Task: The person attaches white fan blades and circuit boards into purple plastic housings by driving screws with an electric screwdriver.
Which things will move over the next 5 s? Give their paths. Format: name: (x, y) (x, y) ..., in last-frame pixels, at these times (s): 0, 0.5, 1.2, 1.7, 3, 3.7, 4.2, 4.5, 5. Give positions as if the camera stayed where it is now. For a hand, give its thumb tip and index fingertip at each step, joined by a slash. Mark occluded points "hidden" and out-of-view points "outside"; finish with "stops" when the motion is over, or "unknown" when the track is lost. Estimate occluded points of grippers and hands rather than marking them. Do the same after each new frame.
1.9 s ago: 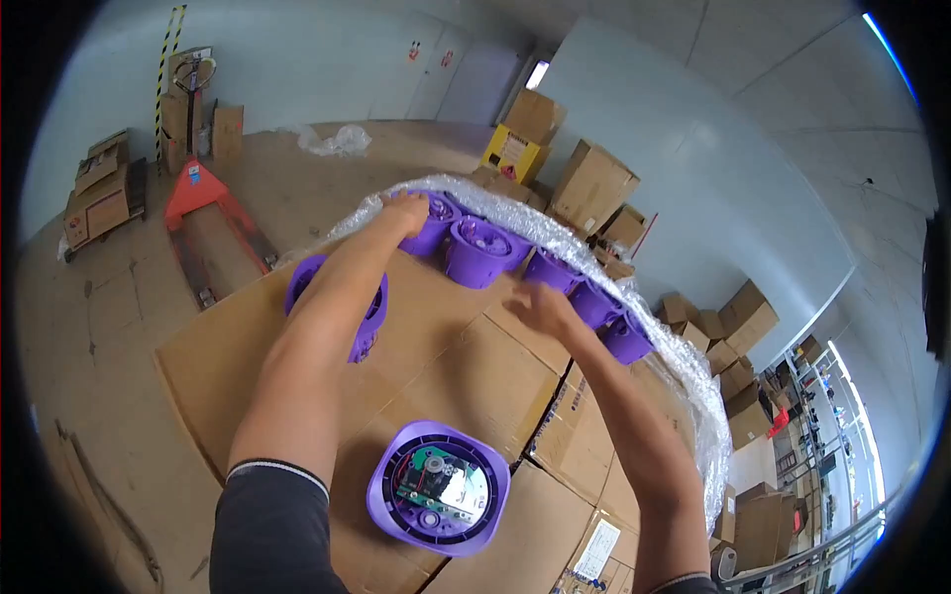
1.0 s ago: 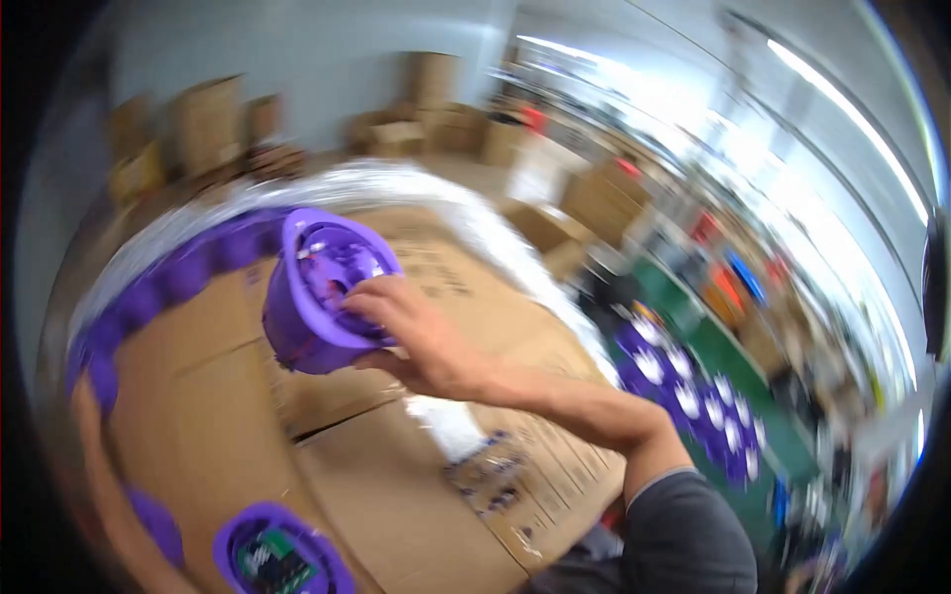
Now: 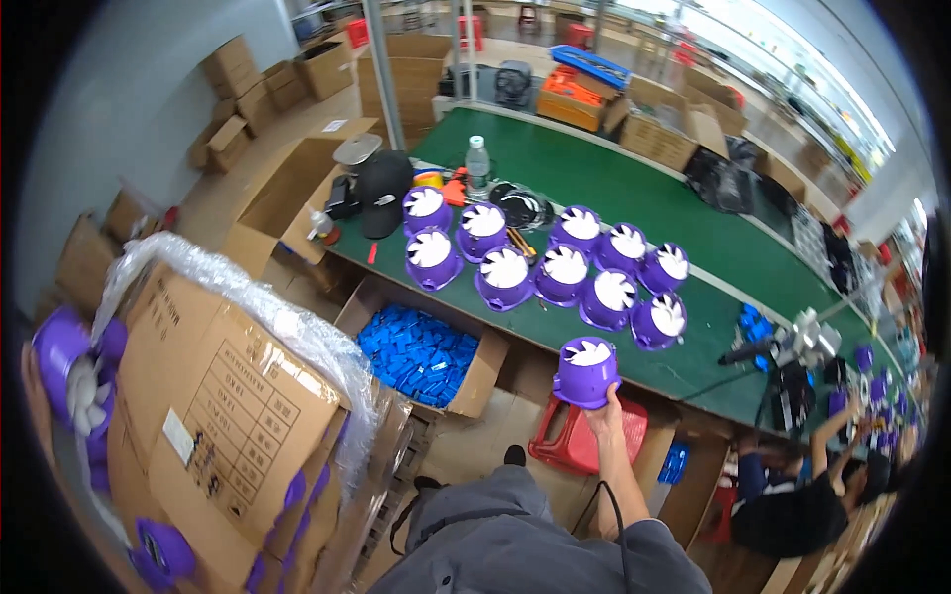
purple fan housing with white blades: (587, 371) (619, 378) (700, 368) (690, 363) (690, 363) (690, 363) (690, 368) (695, 382) (696, 371)
purple fan housing with white blades: (73, 371) (426, 255) (534, 214) (525, 264) (702, 294) stops
gray corded electric screwdriver: (747, 352) (747, 352) (747, 352) (747, 352) (747, 352) (747, 352) (777, 374) (779, 378) (784, 389)
left hand: (102, 274)/(107, 282) (356, 207)/(353, 221) (493, 187)/(489, 197) (480, 257)/(480, 251) (682, 292)/(674, 283) (681, 340)/(683, 329) (683, 387)/(701, 352) (692, 394)/(703, 367) (678, 331)/(674, 325)
right hand: (617, 382)/(597, 372) (644, 398)/(626, 384) (702, 402)/(696, 393) (675, 397)/(666, 396) (717, 422)/(716, 417) (722, 382)/(751, 363) (755, 376)/(777, 371) (766, 384)/(786, 379) (762, 394)/(780, 386)

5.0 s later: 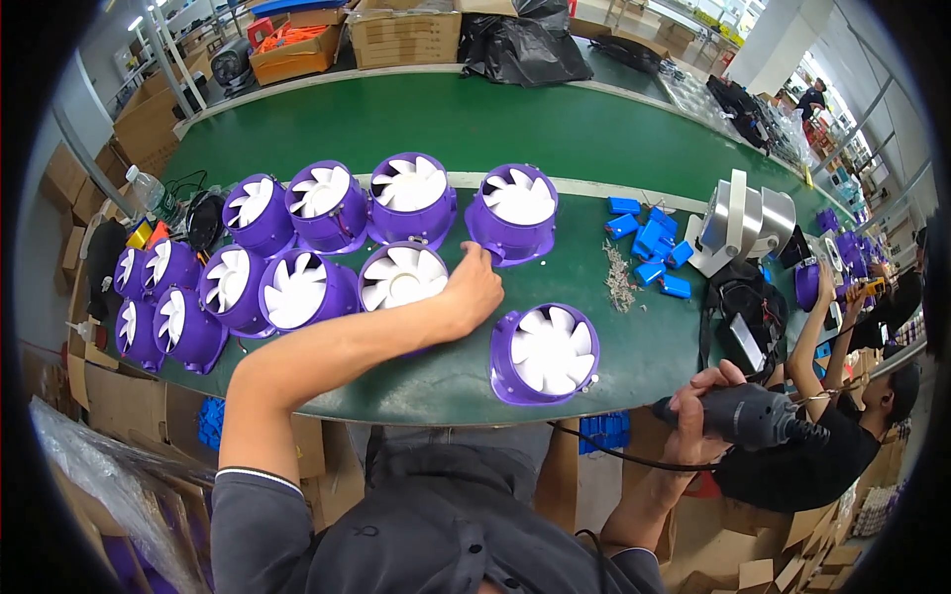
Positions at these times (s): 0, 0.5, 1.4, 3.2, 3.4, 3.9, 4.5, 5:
purple fan housing with white blades: (545, 353) (545, 353) (555, 315) (567, 332) (567, 333) (560, 327) (539, 324) (540, 321)
gray corded electric screwdriver: (743, 416) (786, 472) (730, 390) (629, 330) (631, 327) (701, 343) (750, 321) (723, 315)
left hand: (483, 299)/(475, 290) (670, 351)/(692, 335) (557, 352)/(578, 267) (602, 334)/(620, 303) (603, 329)/(620, 296) (607, 354)/(599, 279) (541, 355)/(592, 311) (542, 353)/(591, 314)
right hand: (686, 398)/(728, 361) (760, 453)/(798, 428) (656, 372)/(686, 363) (632, 343)/(652, 329) (634, 343)/(650, 333) (655, 354)/(677, 342) (634, 347)/(658, 332) (620, 343)/(644, 330)

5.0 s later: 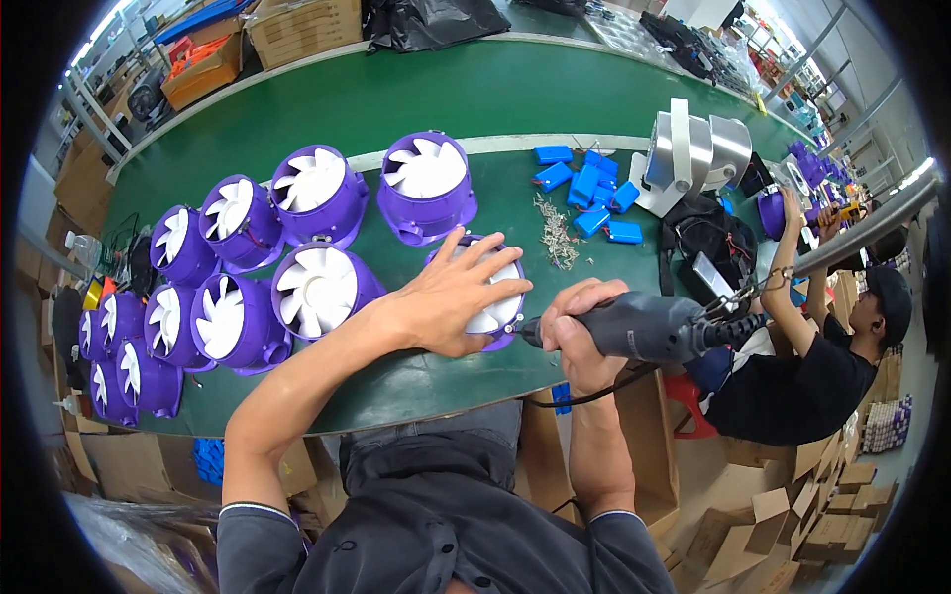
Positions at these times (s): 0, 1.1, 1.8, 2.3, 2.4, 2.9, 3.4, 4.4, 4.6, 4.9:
purple fan housing with white blades: (480, 297) (481, 295) (470, 316) (468, 310) (467, 310) (467, 310) (467, 311) (490, 313) stops
gray corded electric screwdriver: (635, 327) (615, 299) (649, 318) (625, 296) (625, 294) (624, 294) (618, 288) (643, 299) stops
left hand: (479, 335)/(526, 285) (487, 336)/(530, 280) (452, 361)/(511, 296) (482, 344)/(508, 275) (482, 345)/(508, 274) unknown
right hand: (553, 321)/(580, 301) (530, 304)/(550, 287) (569, 322)/(593, 298) (543, 303)/(564, 279) (542, 302)/(563, 278) (544, 293)/(567, 272) (543, 290)/(565, 269) (565, 307)/(581, 286) (565, 302)/(585, 283) (562, 299)/(582, 278)

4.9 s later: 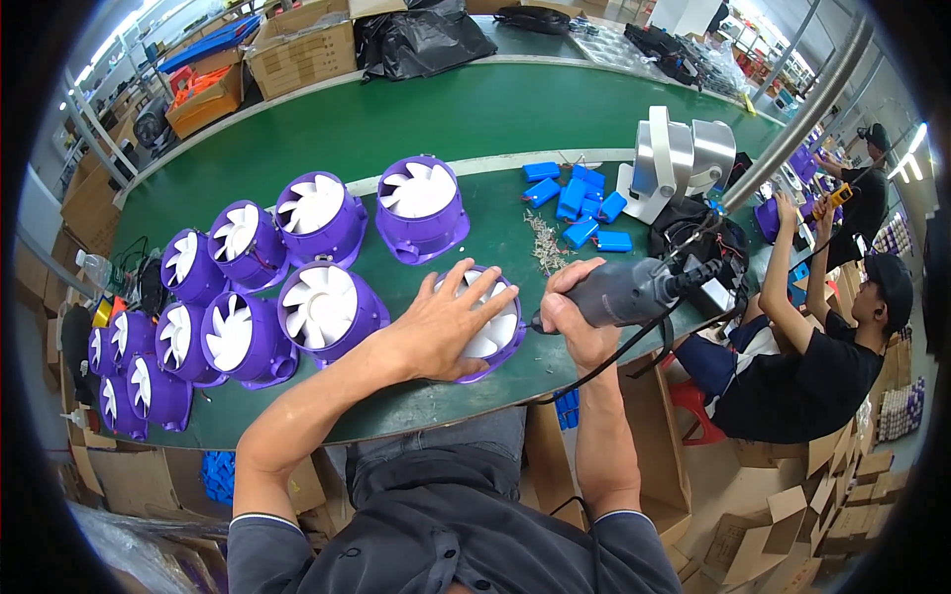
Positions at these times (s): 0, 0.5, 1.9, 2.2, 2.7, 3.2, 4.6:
purple fan housing with white blades: (480, 322) (479, 318) (479, 324) (471, 323) (468, 318) (467, 315) (443, 329)
gray corded electric screwdriver: (621, 294) (646, 315) (596, 271) (627, 285) (617, 291) (647, 305) (609, 357)
left hand: (477, 363)/(512, 288) (499, 361)/(529, 295) (496, 367)/(514, 284) (499, 353)/(506, 276) (477, 351)/(496, 274) (474, 354)/(503, 272) (455, 241)/(414, 160)
right hand: (545, 303)/(563, 282) (571, 308)/(592, 290) (521, 292)/(538, 283) (547, 294)/(561, 281) (539, 305)/(556, 283) (570, 314)/(592, 292) (606, 405)/(563, 343)

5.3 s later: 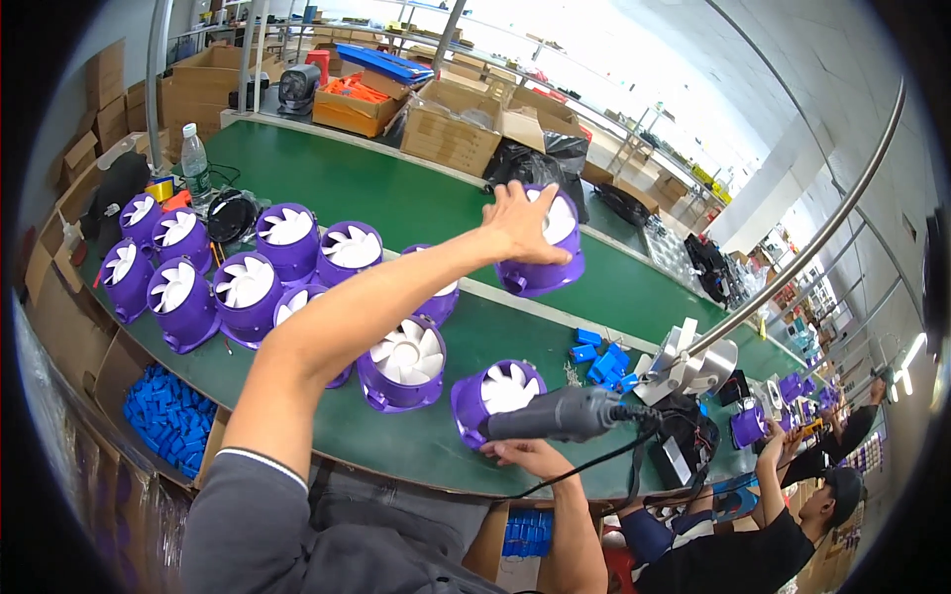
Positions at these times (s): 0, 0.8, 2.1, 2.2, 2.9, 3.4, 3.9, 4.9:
purple fan housing with white blades: (499, 402) (439, 320) (477, 445) (478, 453) (413, 481) (486, 435) (469, 393) (496, 421)
purple fan housing with white blades: (541, 241) (574, 267) stops
gray corded electric screwdriver: (553, 416) (553, 416) (553, 416) (553, 416) (553, 416) (553, 416) (652, 405) (607, 464)
left hand: (561, 261)/(550, 187) (433, 366)/(461, 237) (459, 484)/(515, 418) (461, 489)/(517, 427) (390, 522)/(442, 462) (473, 467)/(519, 416) outside/(314, 586) (474, 453)/(521, 397)
right hand: (497, 448)/(488, 445) (550, 370)/(560, 356) (513, 407)/(509, 403) (536, 412)/(535, 406) (478, 408)/(501, 384) (550, 440)/(577, 387) (597, 394)/(659, 370) (554, 439)/(570, 425)

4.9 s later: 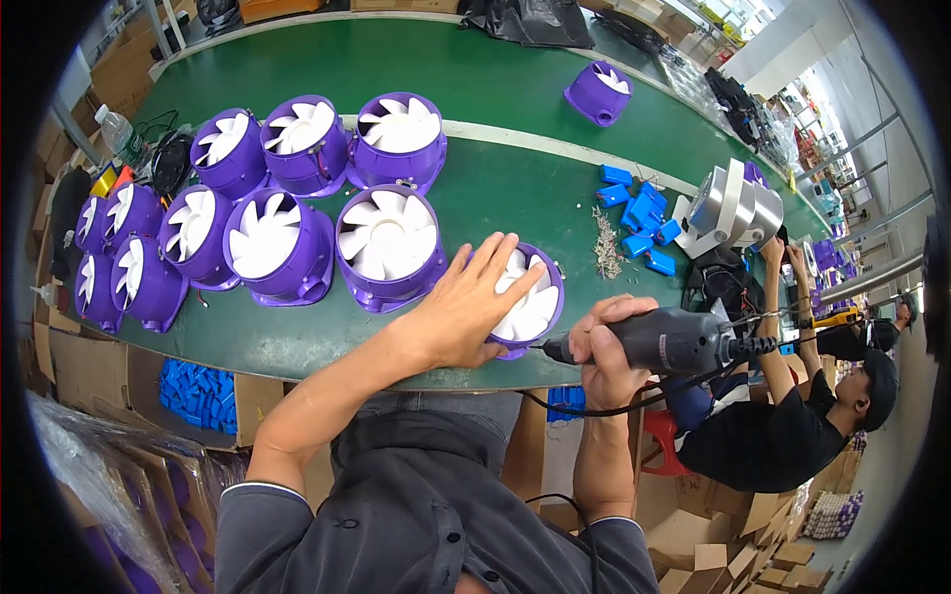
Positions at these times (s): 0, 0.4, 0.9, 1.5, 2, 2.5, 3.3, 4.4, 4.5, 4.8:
purple fan housing with white blades: (514, 300) (513, 300) (522, 294) (522, 282) (522, 280) (522, 278) (539, 295) (539, 316) stops
gray corded electric screwdriver: (654, 342) (650, 322) (688, 343) (682, 310) (675, 300) (663, 284) (687, 301) (704, 316) (705, 318) (689, 330)
left hand: (495, 344)/(541, 266) (497, 345)/(539, 267) (519, 338)/(554, 254) (524, 328)/(571, 264) unknown
right hand: (593, 331)/(612, 309) (574, 323)/(594, 311) (618, 335)/(643, 318) (623, 296)/(643, 279) (617, 281)/(635, 268) (597, 274)/(616, 264) (627, 286)/(652, 270) (644, 301)/(665, 286) (644, 303)/(666, 288) (623, 323)/(644, 304)

